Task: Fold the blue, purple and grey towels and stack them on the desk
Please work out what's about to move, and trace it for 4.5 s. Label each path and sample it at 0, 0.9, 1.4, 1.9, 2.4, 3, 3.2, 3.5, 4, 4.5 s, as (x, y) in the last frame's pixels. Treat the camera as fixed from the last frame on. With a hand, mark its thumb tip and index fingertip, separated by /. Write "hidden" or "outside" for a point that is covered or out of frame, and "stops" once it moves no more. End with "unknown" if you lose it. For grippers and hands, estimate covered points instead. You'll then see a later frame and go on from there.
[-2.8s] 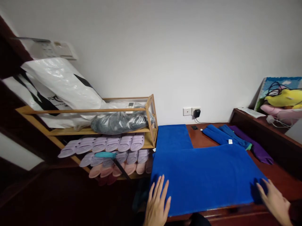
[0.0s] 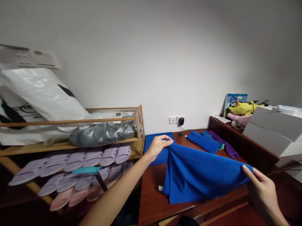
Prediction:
blue towel with white tag: (201, 173) (180, 177) (178, 172) (177, 175) (167, 192) (169, 204) (168, 191) (168, 183) (166, 179) (167, 182)
left hand: (174, 141)/(172, 141) (143, 149)/(143, 144) (143, 149)/(142, 146) (140, 152)/(139, 152) (120, 174)/(120, 170) (139, 164)/(135, 163) (147, 156)/(143, 158) (149, 153)/(148, 155) (153, 158)/(152, 153) (158, 167)/(157, 158)
right hand: (242, 169)/(240, 166) (218, 153)/(214, 148) (214, 151)/(212, 144) (215, 150)/(215, 145) (226, 154)/(226, 152) (201, 155)/(202, 155) (192, 152)/(195, 153) (187, 151)/(188, 152) (177, 155)/(178, 152) (175, 162)/(176, 155)

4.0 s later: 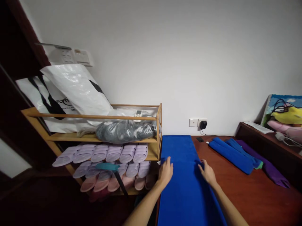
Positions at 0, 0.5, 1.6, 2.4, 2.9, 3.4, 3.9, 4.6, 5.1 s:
blue towel with white tag: (187, 193) (187, 197) outside outside outside outside outside (203, 211) (192, 193)
folded blue towel: (179, 149) (179, 149) (187, 190) (193, 211) (193, 211) (193, 211) (193, 211) hidden hidden
left hand: (172, 164)/(171, 158) (177, 175)/(176, 165) outside/(180, 205) (168, 201)/(165, 200) (172, 202)/(165, 200) (162, 213)/(161, 208) (158, 201)/(156, 196) (165, 162)/(163, 160) (169, 149)/(166, 149)
right hand: (199, 166)/(200, 161) (196, 173)/(198, 164) (211, 223)/(211, 203) (226, 206)/(232, 209) (224, 206)/(223, 209) outside/(252, 215) (274, 207)/(263, 195) (250, 172)/(245, 166) (218, 154)/(219, 155)

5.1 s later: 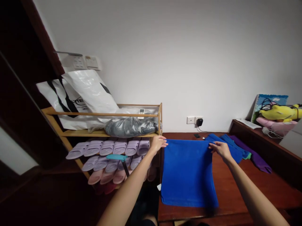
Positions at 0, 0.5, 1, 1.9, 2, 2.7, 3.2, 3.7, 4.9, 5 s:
blue towel with white tag: (187, 173) (186, 174) (186, 174) (184, 177) (183, 178) (186, 176) (186, 171) (183, 157) (181, 147) (181, 147)
left hand: (169, 140)/(166, 140) (167, 139)/(167, 139) (170, 143)/(169, 141) (177, 157)/(176, 150) (176, 157)/(175, 150) (185, 179)/(187, 167) (188, 189)/(188, 173) (186, 175)/(186, 164) (182, 168)/(181, 159) (181, 168)/(181, 159)
right hand: (208, 143)/(210, 145) (201, 146)/(202, 145) (197, 148)/(199, 145) (183, 158)/(184, 152) (186, 157)/(188, 152) (187, 182)/(187, 171) (191, 184)/(189, 176) (189, 168)/(188, 163) (249, 178)/(247, 179) (247, 177)/(245, 176)

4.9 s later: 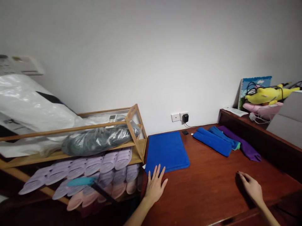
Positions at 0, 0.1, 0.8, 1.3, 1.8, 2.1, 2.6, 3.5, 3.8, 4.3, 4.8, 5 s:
blue towel with white tag: (211, 144) (211, 144) (215, 153) (199, 191) (176, 224) outside (173, 198) (180, 201) (184, 206) (176, 205) (179, 215) (191, 207)
left hand: (166, 180)/(165, 167) (165, 179)/(165, 167) (164, 193)/(161, 178) (176, 209)/(177, 197) (176, 221)/(177, 206) (173, 217)/(176, 198) (167, 219)/(173, 207) (179, 210)/(185, 213) (189, 220)/(189, 215) outside/(185, 221) (155, 218)/outside outside/(178, 221)
right hand: (240, 176)/(239, 175) (238, 175)/(236, 173) (221, 167)/(224, 167) (195, 196)/(198, 200) (184, 210)/(184, 220) (179, 214)/(180, 195) (178, 202)/(181, 201) (188, 198)/(188, 202) (200, 202)/(200, 206) (186, 212)/(180, 194) (205, 219)/(196, 202) (218, 217)/(207, 201)

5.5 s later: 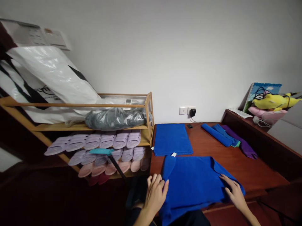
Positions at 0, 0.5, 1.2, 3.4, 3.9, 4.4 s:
blue towel with white tag: (196, 182) (197, 182) (196, 183) (202, 175) (202, 169) (199, 170)
left hand: (168, 182)/(168, 188) (158, 194)/(165, 183) (144, 193)/(150, 180) (148, 152)/(148, 156) (154, 145)/(152, 151) (169, 176)/(173, 173)
right hand: (223, 186)/(220, 177) (232, 185)/(228, 177) (238, 184)/(234, 174) (247, 152)/(248, 151) (241, 144)/(242, 144) (218, 157)/(220, 151)

